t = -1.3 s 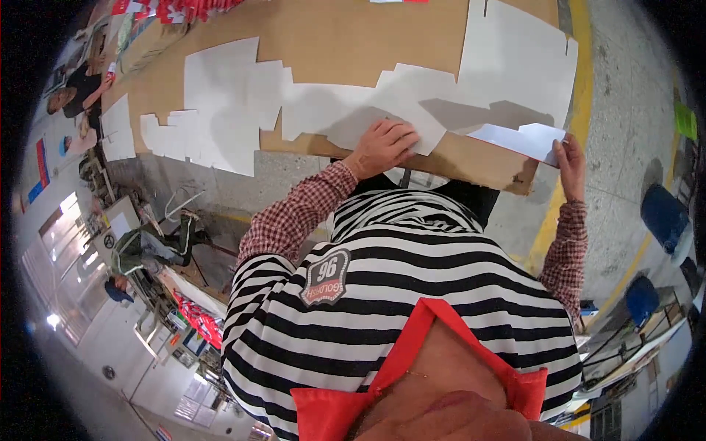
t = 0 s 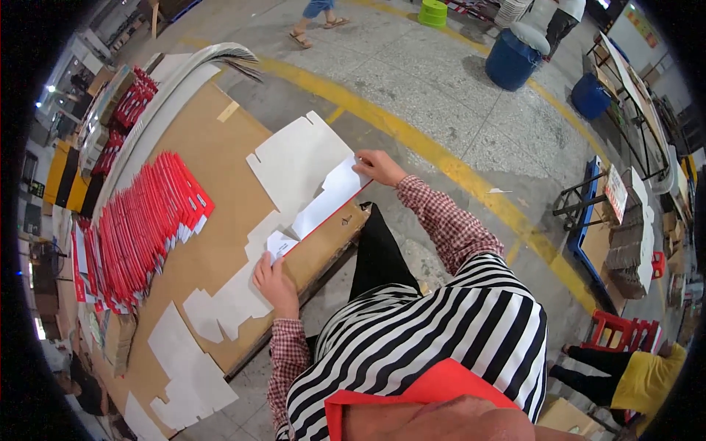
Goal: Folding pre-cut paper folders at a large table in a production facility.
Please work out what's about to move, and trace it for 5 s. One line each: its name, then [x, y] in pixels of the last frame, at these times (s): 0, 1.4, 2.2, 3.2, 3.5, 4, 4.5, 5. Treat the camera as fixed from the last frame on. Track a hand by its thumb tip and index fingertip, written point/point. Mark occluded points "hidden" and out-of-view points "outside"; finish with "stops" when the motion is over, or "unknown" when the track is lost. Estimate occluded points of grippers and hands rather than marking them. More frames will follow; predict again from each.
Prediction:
red and white die-cut paper folder: [292, 198] [282, 225] [260, 233] [263, 239] [260, 251] [243, 256] [249, 242] [250, 239]
left hand: [280, 268]/[279, 259] [369, 265]/[330, 221] [253, 325]/[248, 318] [258, 358]/[242, 359] [256, 349]/[256, 351] [285, 309]/[241, 284] [292, 298]/[249, 278] [276, 277]/[251, 262]
right hand: [354, 167]/[358, 160] [354, 166]/[349, 158] [288, 278]/[269, 267] [290, 319]/[270, 317] [292, 306]/[272, 306] [300, 281]/[265, 268] [295, 290]/[269, 266] [298, 274]/[275, 263]

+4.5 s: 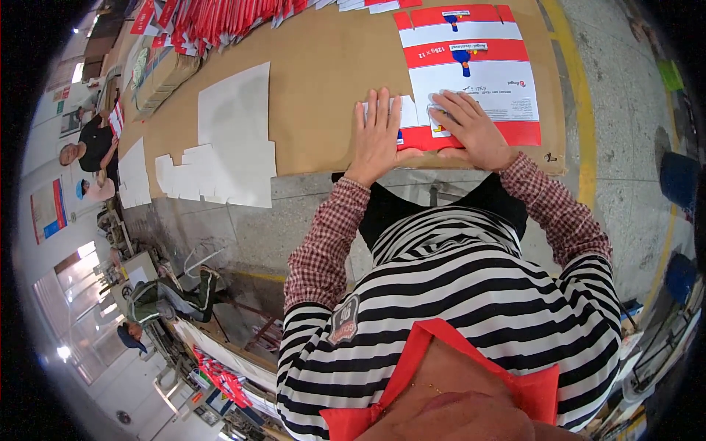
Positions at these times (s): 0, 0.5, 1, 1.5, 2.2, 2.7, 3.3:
red and white die-cut paper folder: [468, 80] [471, 79] [498, 51] outside outside stops
white die-cut paper folder blank: [229, 146] [229, 146] [229, 146] [229, 146] [222, 157] [258, 137] [462, 87]
left hand: [423, 153]/[395, 98] [424, 120]/[412, 85] [470, 126]/[450, 88] [356, 119]/[331, 100] [281, 179]/[253, 178] [327, 171]/[325, 160] [456, 131]/[453, 124]
right hand: [439, 153]/[435, 109] [453, 140]/[443, 111] [505, 129]/[517, 103] outside [501, 44]/[494, 26] [446, 118]/[432, 84] [547, 137]/[549, 121]

